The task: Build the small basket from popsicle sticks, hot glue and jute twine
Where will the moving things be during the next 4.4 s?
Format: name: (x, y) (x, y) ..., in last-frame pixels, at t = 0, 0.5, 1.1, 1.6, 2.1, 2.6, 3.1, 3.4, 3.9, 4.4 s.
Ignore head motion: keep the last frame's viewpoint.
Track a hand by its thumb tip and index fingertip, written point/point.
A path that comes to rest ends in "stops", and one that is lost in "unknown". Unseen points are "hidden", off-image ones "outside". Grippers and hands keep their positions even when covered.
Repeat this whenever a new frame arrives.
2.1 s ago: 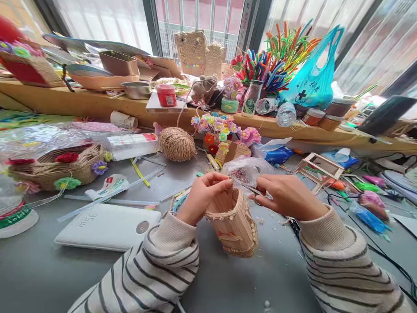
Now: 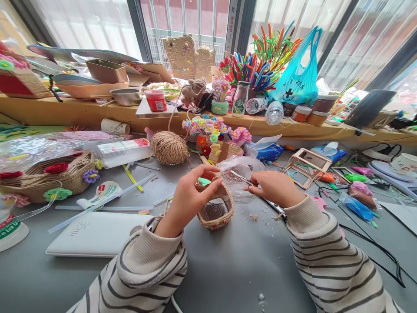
small silver scissors: (244, 180) (242, 181) (235, 182) (233, 182) stops
right hand: (246, 187)/(255, 187) (245, 187)/(254, 188) (232, 188)/(240, 187) (233, 189)/(240, 187) (231, 188)/(238, 187) (230, 189)/(235, 185) stops

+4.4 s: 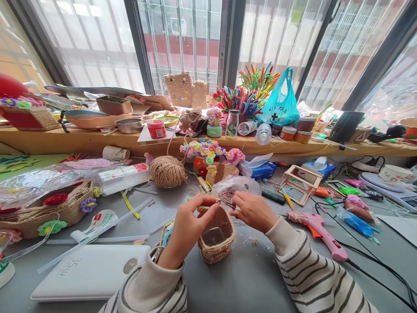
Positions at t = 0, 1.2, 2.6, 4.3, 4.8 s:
small jute and popsicle stick basket: (217, 237) (216, 237) (216, 237) (224, 244) (224, 243)
left hand: (217, 205)/(219, 204) (218, 205)/(218, 203) (217, 204)/(217, 197) (228, 200)/(225, 205) (230, 201)/(226, 207)
right hand: (226, 212)/(235, 208) (228, 212)/(235, 208) (227, 211)/(235, 207) (230, 207)/(231, 200) (230, 207)/(232, 200)

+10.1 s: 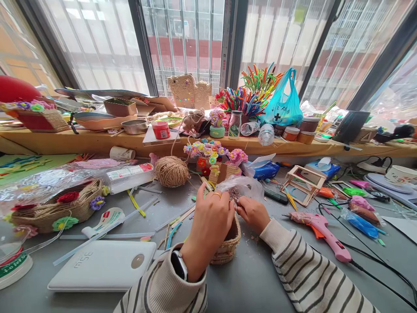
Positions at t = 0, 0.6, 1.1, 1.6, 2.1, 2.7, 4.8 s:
small jute and popsicle stick basket: (228, 242) (228, 242) (228, 242) (228, 241) (228, 241) (224, 237) (222, 233)
small silver scissors: (237, 203) (236, 203) (237, 203) (237, 202) (237, 203) (237, 203) (257, 235)
left hand: (232, 201)/(229, 206) (232, 200)/(229, 207) (232, 201)/(230, 207) (232, 201)/(228, 206) (233, 203)/(230, 202) (213, 242)/(219, 243) unknown

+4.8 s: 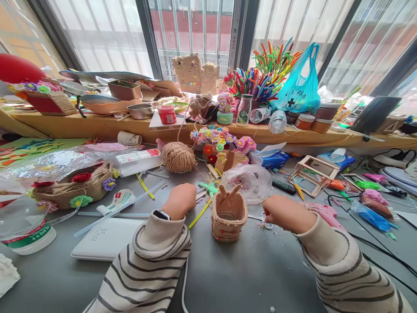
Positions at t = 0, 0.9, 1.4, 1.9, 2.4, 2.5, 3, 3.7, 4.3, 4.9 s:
wooden popsicle stick: hidden (186, 181) (182, 187) (191, 183) (233, 195) (231, 197) (229, 202) stops
right hand: (264, 218)/(267, 215) (260, 192)/(264, 196) (258, 195)/(262, 199) (257, 193)/(262, 198) (245, 202)/(241, 189) (244, 202)/(241, 197) (242, 205)/(243, 205) stops

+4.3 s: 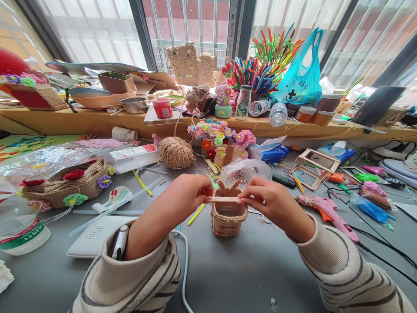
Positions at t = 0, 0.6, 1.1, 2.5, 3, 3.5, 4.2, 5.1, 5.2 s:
wooden popsicle stick: (225, 199) (227, 200) (232, 195) (240, 192) (240, 187) (242, 183) (236, 187) (166, 186) (159, 186)
left hand: (205, 196)/(209, 201) (207, 197)/(210, 199) (209, 192)/(215, 194) (226, 191)/(226, 196) (228, 181)/(225, 188) (228, 181)/(226, 182) (230, 175)/(222, 189) (211, 183)/(196, 198) (219, 191)/(204, 206)
right hand: (241, 199)/(239, 201) (241, 198)/(242, 201) (249, 193)/(249, 196) (247, 195)/(244, 196) (247, 193)/(245, 193) (250, 191)/(245, 184) (251, 187)/(248, 199) (252, 181)/(247, 183) (252, 185)/(246, 187)

